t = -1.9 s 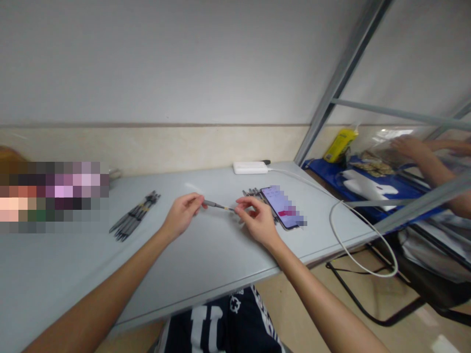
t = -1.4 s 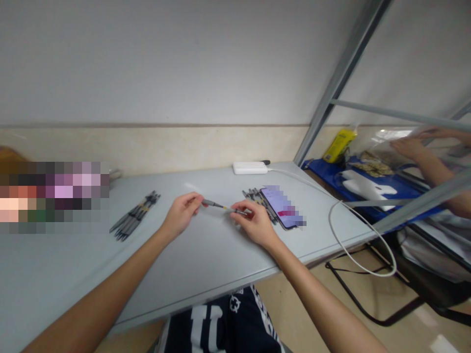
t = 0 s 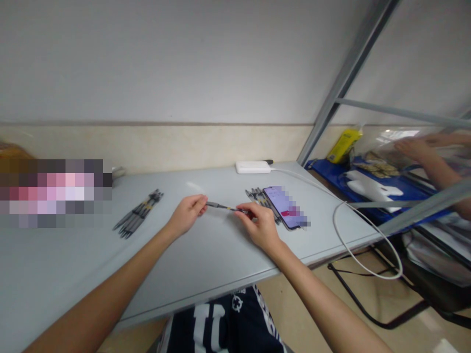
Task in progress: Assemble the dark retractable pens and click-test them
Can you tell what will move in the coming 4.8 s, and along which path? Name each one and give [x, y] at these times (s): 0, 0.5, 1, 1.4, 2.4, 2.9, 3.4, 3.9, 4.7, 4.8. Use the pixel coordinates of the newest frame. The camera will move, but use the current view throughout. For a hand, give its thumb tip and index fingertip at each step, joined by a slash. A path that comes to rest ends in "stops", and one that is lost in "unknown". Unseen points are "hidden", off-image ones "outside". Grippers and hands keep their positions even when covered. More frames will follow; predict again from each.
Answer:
dark retractable pen: [227, 207] [228, 209] [226, 211] [227, 210] [230, 202] [255, 186] [255, 185] [259, 184] stops
left hand: [209, 196]/[203, 212] [213, 203]/[211, 210] [217, 210]/[219, 210] [218, 209]/[221, 208] [216, 202]/[218, 191] [195, 194]/[192, 187] [200, 197]/[198, 195] [201, 200]/[200, 198] stops
right hand: [236, 213]/[235, 210] [239, 206]/[242, 221] [237, 210]/[235, 215] [241, 207]/[239, 215] [246, 185]/[244, 187] [264, 152]/[269, 169] [269, 146]/[270, 167] [273, 148]/[276, 167] [284, 141]/[277, 164] [281, 145]/[276, 164]

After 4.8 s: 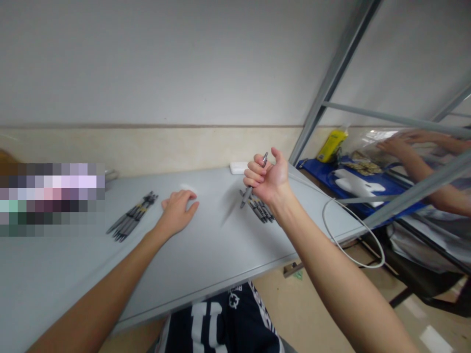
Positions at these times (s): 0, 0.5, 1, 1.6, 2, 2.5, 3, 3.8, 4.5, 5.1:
dark retractable pen: [253, 181] [237, 198] [236, 194] [238, 195] [241, 195] [244, 199] [247, 203] stops
dark retractable pen: hidden hidden hidden hidden hidden hidden [136, 221] [197, 222] [222, 202] [228, 197]
left hand: [197, 202]/[196, 200] [192, 202]/[189, 198] [190, 201]/[183, 197] [190, 201]/[181, 198] [190, 201]/[181, 199] [178, 200]/[175, 197] [170, 204]/[174, 196] [208, 208]/[214, 203] [209, 207]/[209, 205] [208, 203]/[207, 199]
right hand: [272, 146]/[268, 164] [229, 186]/[223, 179] [232, 196]/[231, 187] [239, 194]/[236, 193] [244, 195]/[239, 192] [243, 195]/[244, 193] [244, 193]/[247, 193] [213, 217]/[209, 207] [236, 203]/[237, 203] [255, 183]/[245, 194]

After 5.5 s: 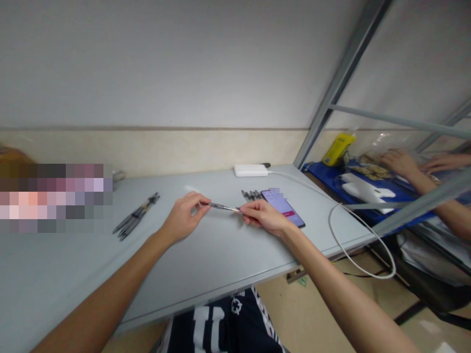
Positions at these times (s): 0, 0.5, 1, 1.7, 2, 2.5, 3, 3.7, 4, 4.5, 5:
dark retractable pen: [230, 209] [223, 218] [215, 220] [224, 212] [225, 213] [224, 201] [223, 198] stops
left hand: [210, 206]/[211, 204] [211, 212]/[207, 217] [207, 208]/[198, 217] [212, 209]/[210, 217] [212, 206]/[211, 219] [205, 196]/[203, 200] [203, 196]/[201, 199] [204, 197]/[201, 200] [204, 197]/[201, 199] [203, 195]/[199, 200] [195, 191]/[191, 208]
right hand: [240, 209]/[241, 220] [229, 218]/[226, 234] [218, 225]/[221, 231] [231, 214]/[231, 223] [231, 217]/[229, 220] [235, 205]/[233, 197] [235, 199]/[234, 199] [236, 197]/[234, 205] [235, 204]/[235, 200] [236, 202]/[236, 198] [238, 201]/[238, 195]

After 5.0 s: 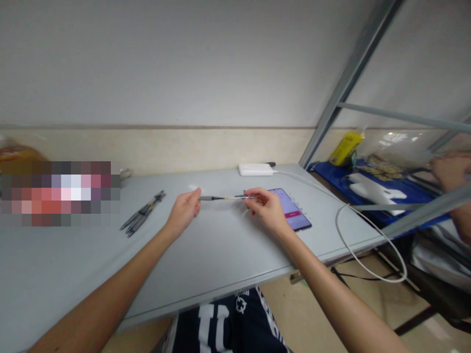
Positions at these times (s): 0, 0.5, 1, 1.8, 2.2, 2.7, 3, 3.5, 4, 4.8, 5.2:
dark retractable pen: [224, 198] [222, 195] [221, 195] [222, 197] [222, 197] [224, 199] [224, 199] [227, 202] [227, 198] [231, 207] [231, 208]
left hand: [201, 189]/[196, 207] [197, 186]/[193, 203] [197, 187]/[193, 203] [199, 188]/[194, 204] [199, 188]/[194, 204] [201, 190]/[197, 207] [202, 190]/[198, 207] [210, 193]/[206, 202] [209, 196]/[204, 197] [216, 203]/[211, 203] [215, 200]/[209, 203]
right hand: [244, 200]/[243, 194] [253, 194]/[252, 190] [253, 194]/[253, 190] [253, 194]/[252, 191] [252, 196]/[251, 192] [241, 200]/[240, 194] [241, 201]/[241, 196] [240, 199]/[242, 212] [242, 200]/[243, 195] [246, 209]/[243, 211] [245, 209]/[244, 217]

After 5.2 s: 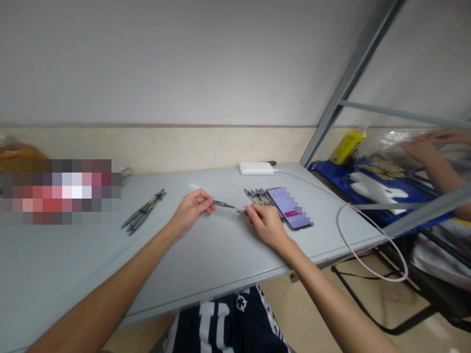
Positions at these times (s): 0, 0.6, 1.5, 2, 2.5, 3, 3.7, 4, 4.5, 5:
dark retractable pen: [232, 207] [234, 205] [233, 211] [248, 199] [269, 187] [267, 185] [262, 195] [263, 196] [257, 195] [243, 199]
left hand: [216, 199]/[210, 202] [219, 202]/[213, 205] [220, 208]/[225, 211] [231, 215]/[233, 204] [220, 206]/[220, 203] [219, 208]/[219, 211] stops
right hand: [245, 208]/[245, 216] [248, 205]/[248, 219] [245, 209]/[249, 224] [258, 186]/[257, 192] [276, 156]/[280, 171] [275, 150]/[276, 170] [268, 155]/[273, 176] [266, 159]/[272, 178] [262, 158]/[261, 178] [242, 198]/[239, 198]

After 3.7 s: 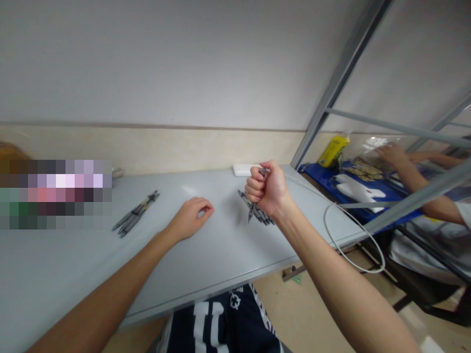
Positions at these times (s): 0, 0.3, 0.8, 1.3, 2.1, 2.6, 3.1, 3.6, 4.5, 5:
dark retractable pen: [256, 194] [257, 195] [252, 194] [238, 199] [245, 201] [246, 202] [247, 204] stops
dark retractable pen: hidden hidden hidden hidden hidden [134, 222] [133, 223] [200, 215] [232, 198] [229, 223]
left hand: [213, 209]/[213, 214] [212, 209]/[213, 214] [212, 209]/[214, 214] [212, 209]/[213, 213] [210, 209]/[212, 212] [171, 194]/[170, 187] [163, 199]/[163, 198] [216, 216]/[225, 207] [212, 200]/[211, 198] [218, 213]/[212, 218]
right hand: [261, 157]/[266, 177] [259, 161]/[265, 179] [255, 160]/[254, 179] [235, 199]/[233, 199] [244, 198]/[245, 193] [236, 200]/[236, 192] [221, 214]/[219, 204] [219, 214]/[218, 212] [251, 192]/[247, 200] [232, 228]/[229, 239]

